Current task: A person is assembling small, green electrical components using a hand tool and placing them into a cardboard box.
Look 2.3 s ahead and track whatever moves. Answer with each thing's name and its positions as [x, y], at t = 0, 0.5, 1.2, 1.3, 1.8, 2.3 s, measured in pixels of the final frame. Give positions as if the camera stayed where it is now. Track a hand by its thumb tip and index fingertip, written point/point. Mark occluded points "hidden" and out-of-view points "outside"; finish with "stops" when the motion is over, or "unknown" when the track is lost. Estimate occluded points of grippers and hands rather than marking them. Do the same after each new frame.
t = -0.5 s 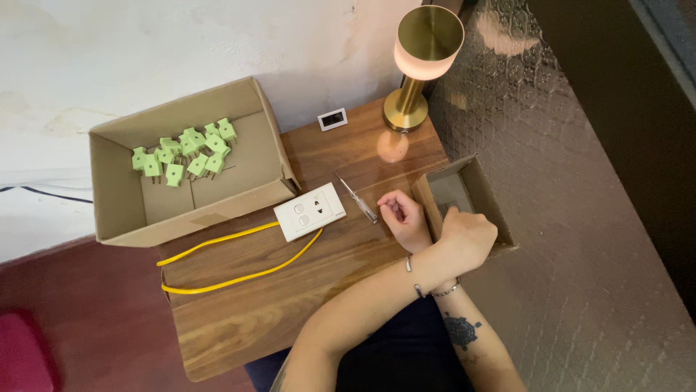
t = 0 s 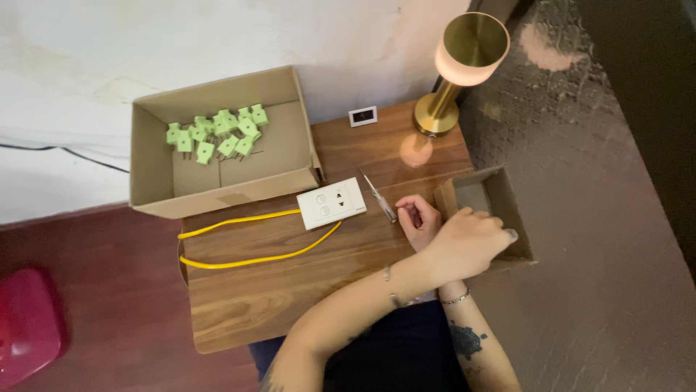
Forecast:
small green plug: [248, 127] [248, 127] [258, 136] [261, 134] [290, 140] [364, 254]
left hand: [485, 253]/[492, 249] [298, 149]/[303, 144] [246, 130]/[252, 126] [246, 130]/[250, 126] [290, 152]/[281, 135] [353, 265]/[353, 250]

